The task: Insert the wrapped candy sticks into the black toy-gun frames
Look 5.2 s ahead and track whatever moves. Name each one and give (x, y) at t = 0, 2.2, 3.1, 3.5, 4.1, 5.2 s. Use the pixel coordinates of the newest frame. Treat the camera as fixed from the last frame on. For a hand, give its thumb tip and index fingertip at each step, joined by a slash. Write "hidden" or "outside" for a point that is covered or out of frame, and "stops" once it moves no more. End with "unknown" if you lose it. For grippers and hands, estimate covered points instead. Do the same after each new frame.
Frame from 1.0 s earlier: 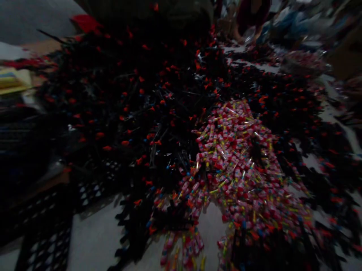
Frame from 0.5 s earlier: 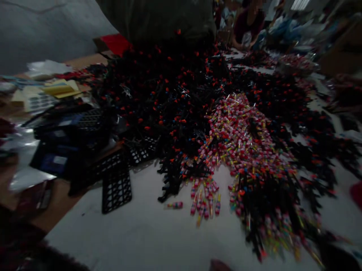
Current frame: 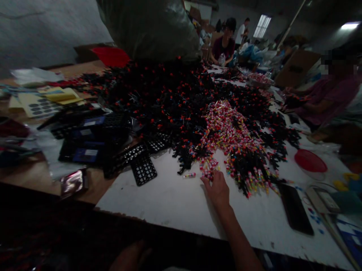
black toy-gun frame: (184, 166) (184, 166) (185, 167) (188, 181) (195, 179) (197, 180)
wrapped candy stick: (191, 175) (220, 166) (205, 173) (202, 182) (212, 186) (215, 189)
left hand: (165, 243)/(164, 232) (186, 164)/(188, 162) (187, 176)/(186, 169) (187, 172)/(185, 172) (195, 178)/(189, 175) (204, 180)/(201, 180)
right hand: (205, 177)/(212, 171) (216, 169)/(214, 169) (206, 173)/(204, 172) (196, 182)/(197, 180) (204, 186)/(206, 183) (212, 189)/(210, 188)

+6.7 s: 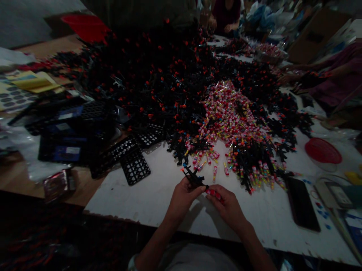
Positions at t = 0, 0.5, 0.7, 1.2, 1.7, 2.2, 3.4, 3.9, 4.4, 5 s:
black toy-gun frame: (195, 180) (191, 181) (192, 181) (199, 179) (249, 157) hidden hidden hidden hidden hidden
black toy-gun frame: (181, 156) (181, 156) (181, 156) (181, 156) (179, 154) (188, 170) (191, 180) (189, 182) (252, 165) hidden
wrapped candy stick: hidden hidden hidden hidden (242, 172) (204, 185) (208, 189) (204, 192) hidden hidden
left hand: (206, 188)/(201, 182) (204, 185)/(200, 181) (204, 185)/(200, 181) (210, 184)/(205, 183) (181, 155)/(173, 148) (196, 175)/(192, 172) (201, 183)/(197, 182) (199, 184)/(196, 183) (196, 171)/(195, 168) (200, 150)/(198, 142)
right hand: (208, 197)/(206, 193) (211, 190)/(209, 185) (211, 190)/(208, 185) (211, 193)/(210, 189) (241, 169)/(242, 160) (198, 183)/(195, 183) (206, 191)/(202, 186) (204, 196)/(202, 188) (244, 174)/(249, 160) (211, 172)/(213, 171)

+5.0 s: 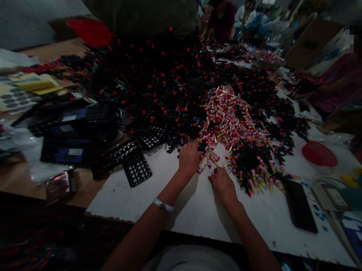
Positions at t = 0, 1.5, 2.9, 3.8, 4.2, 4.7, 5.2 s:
black toy-gun frame: (200, 148) (195, 178) (194, 177) (258, 156) hidden hidden hidden
black toy-gun frame: hidden (184, 152) (184, 152) (182, 152) (187, 160) (184, 165) (187, 174)
wrapped candy stick: (215, 173) (210, 185) (209, 185) hidden hidden hidden hidden
wrapped candy stick: hidden hidden hidden (202, 171) (200, 178) (207, 176) (209, 183)
left hand: (201, 152)/(199, 144) (203, 179)/(198, 177) (201, 178)/(199, 176) (188, 157)/(183, 151) (188, 157)/(184, 156) (185, 166)/(185, 163) (197, 178)/(195, 177)
right hand: (212, 173)/(214, 172) (211, 188)/(207, 186) (209, 187)/(205, 183) (251, 167)/(251, 154) (203, 178)/(200, 173) (202, 178)/(201, 173) (205, 188)/(203, 184)

